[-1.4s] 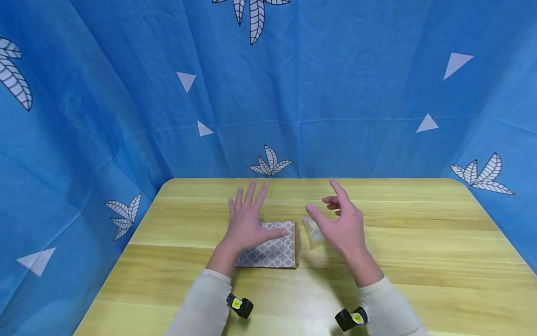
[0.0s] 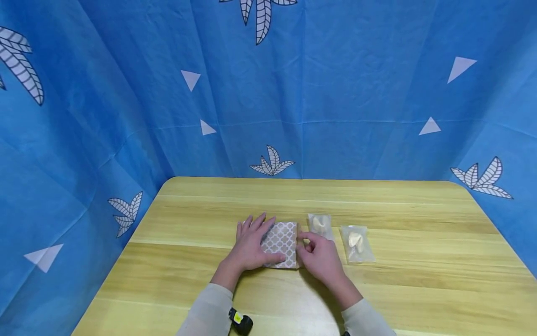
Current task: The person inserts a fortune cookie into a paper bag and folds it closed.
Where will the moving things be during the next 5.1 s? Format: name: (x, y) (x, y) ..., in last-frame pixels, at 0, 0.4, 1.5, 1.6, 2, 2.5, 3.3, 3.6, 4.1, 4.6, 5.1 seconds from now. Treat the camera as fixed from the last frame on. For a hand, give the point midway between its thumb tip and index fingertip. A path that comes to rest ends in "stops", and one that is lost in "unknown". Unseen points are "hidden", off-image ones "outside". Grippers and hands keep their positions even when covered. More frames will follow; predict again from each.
left hand: (282, 235) (282, 235) (284, 248) (284, 248) (283, 246) (282, 245) (280, 245) (280, 243) stops
right hand: (299, 242) (295, 245) (292, 253) (291, 254) (294, 257) (291, 260) (289, 245) (288, 246) (290, 246) (291, 247) (297, 244)

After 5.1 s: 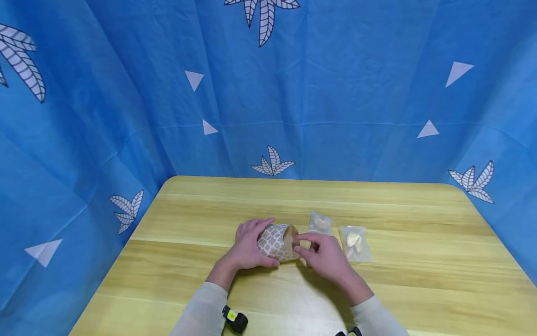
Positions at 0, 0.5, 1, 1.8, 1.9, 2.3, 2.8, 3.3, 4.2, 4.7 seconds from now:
right hand: (297, 243) (317, 228) (323, 224) (325, 227) (325, 227) (324, 226) stops

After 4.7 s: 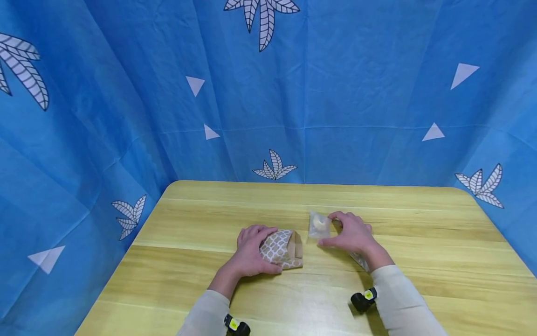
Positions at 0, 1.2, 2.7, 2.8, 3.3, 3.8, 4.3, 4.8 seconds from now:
fortune cookie in clear wrapper: (320, 225) (313, 240) (305, 250) (304, 249) (302, 248) (302, 247) (298, 246) (297, 246)
right hand: (324, 229) (319, 240) (311, 248) (310, 247) (309, 246) (308, 244) (302, 248) (311, 248)

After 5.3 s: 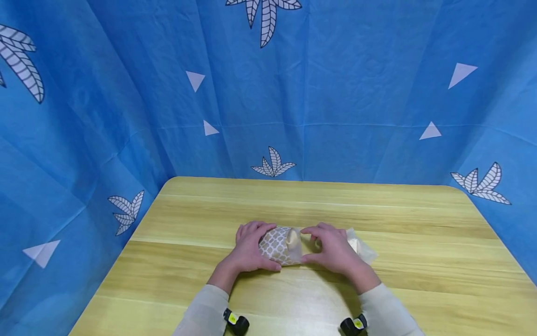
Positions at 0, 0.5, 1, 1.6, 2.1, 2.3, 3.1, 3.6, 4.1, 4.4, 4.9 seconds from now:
right hand: (302, 245) (302, 245) (300, 245) (295, 245) (294, 245) (300, 242) (346, 236) (354, 243) (356, 241) (361, 244) (359, 245)

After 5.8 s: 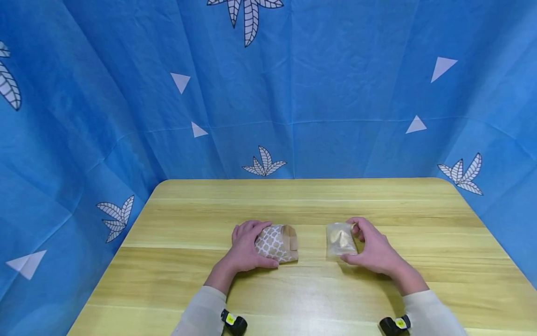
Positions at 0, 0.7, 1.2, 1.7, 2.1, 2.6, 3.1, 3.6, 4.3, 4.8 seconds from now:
fortune cookie in clear wrapper: (341, 240) (322, 242) (309, 244) (302, 243) (301, 241) (299, 243) (296, 244) (301, 242) (294, 243) (292, 243)
right hand: (344, 239) (325, 241) (314, 244) (308, 243) (306, 241) (304, 244) (301, 245) (305, 244) stops

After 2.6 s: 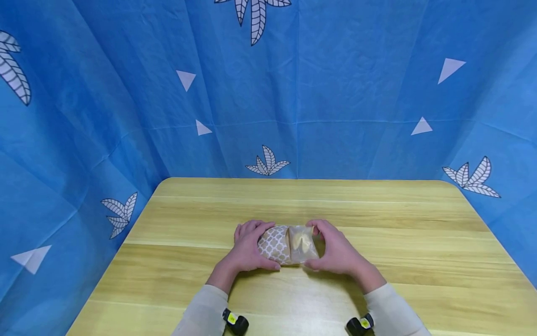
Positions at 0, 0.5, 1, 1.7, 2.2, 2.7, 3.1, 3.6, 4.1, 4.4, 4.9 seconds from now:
fortune cookie in clear wrapper: (302, 244) (299, 244) (304, 242) (297, 244) (295, 243) (291, 242) (292, 243) (292, 243) (294, 241) hidden hidden

